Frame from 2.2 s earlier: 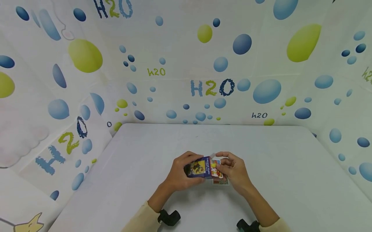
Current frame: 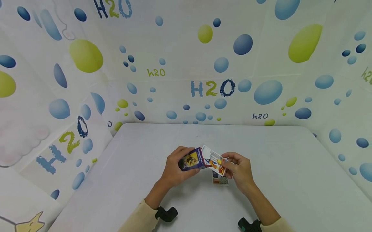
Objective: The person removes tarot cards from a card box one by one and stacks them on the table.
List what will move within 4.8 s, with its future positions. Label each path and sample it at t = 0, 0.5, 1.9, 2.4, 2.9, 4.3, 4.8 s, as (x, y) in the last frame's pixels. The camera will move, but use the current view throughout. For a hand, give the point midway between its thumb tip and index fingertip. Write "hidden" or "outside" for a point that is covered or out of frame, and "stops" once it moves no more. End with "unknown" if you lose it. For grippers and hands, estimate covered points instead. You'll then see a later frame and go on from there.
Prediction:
purple tarot card box: (191, 160) (192, 163) (196, 167) (191, 162) (190, 161) (187, 158) (188, 158)
tarot card with orange and yellow artwork: (214, 160) (214, 163) (217, 171) (218, 166) (220, 165) (219, 171) (220, 172)
left hand: (193, 159) (193, 162) (197, 167) (193, 162) (191, 161) (189, 158) (189, 157)
right hand: (217, 159) (217, 161) (211, 164) (215, 161) (216, 161) (217, 168) (216, 169)

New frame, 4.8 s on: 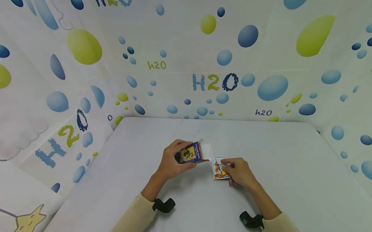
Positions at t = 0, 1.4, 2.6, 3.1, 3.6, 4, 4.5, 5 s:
purple tarot card box: (189, 153) (189, 154) (197, 163) (199, 166) (200, 167) (200, 167) (199, 166) (195, 166)
tarot card with orange and yellow artwork: (221, 168) (221, 169) (218, 179) stops
left hand: (190, 153) (190, 154) (199, 163) (201, 166) (202, 168) (202, 168) (201, 166) (198, 166)
right hand: (217, 165) (219, 164) (209, 159) (209, 162) (209, 164) (209, 164) (208, 161) (209, 160)

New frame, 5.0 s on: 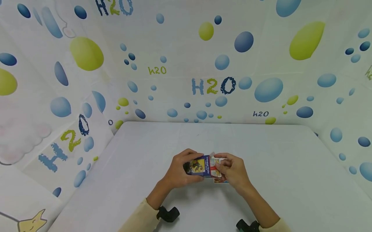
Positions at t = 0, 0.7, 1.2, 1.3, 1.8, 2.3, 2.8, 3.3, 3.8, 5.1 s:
purple tarot card box: (196, 166) (193, 165) (190, 162) (189, 162) (188, 159) (188, 158) (188, 159) (188, 159) (190, 162) (190, 163)
tarot card with red-robed figure: (215, 167) (214, 166) (213, 165) (213, 164) (212, 162) (211, 159) (210, 159) (211, 158) (212, 163) (212, 166)
left hand: (199, 167) (196, 165) (193, 162) (192, 162) (191, 159) (190, 158) (189, 158) (190, 158) (192, 162) (192, 164)

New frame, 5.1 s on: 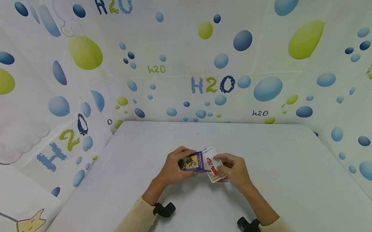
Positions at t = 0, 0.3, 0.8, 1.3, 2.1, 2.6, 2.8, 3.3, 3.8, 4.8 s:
purple tarot card box: (191, 162) (189, 160) (186, 158) (185, 157) (186, 156) (186, 156) stops
tarot card with red-robed figure: (213, 165) (215, 164) (220, 161) (219, 165) (219, 168) (224, 163) (224, 163) (222, 165) (223, 166) (224, 172)
left hand: (193, 163) (191, 161) (188, 158) (187, 157) unknown
right hand: (211, 163) (215, 162) (221, 160) (220, 163) (219, 167) (220, 167) (220, 168) (219, 168) (219, 170) (222, 164)

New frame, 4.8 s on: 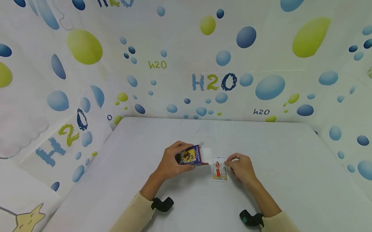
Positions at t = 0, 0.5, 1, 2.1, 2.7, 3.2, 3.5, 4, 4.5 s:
purple tarot card box: (188, 155) (194, 160) (199, 164) (201, 166) (199, 165) (199, 164) (198, 163) (197, 162) (195, 160)
left hand: (190, 156) (197, 160) (201, 165) (203, 167) (202, 165) (202, 164) (201, 163) (200, 162) (198, 161)
right hand: (222, 162) (225, 154) (216, 157) (211, 163) (212, 159) stops

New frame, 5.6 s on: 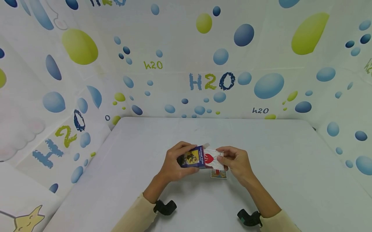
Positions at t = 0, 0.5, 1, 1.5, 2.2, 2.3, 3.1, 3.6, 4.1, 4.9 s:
right hand: (212, 154) (213, 153) (214, 153) (215, 152) (214, 154) (213, 154) (207, 159) (208, 160) (210, 157) (214, 154)

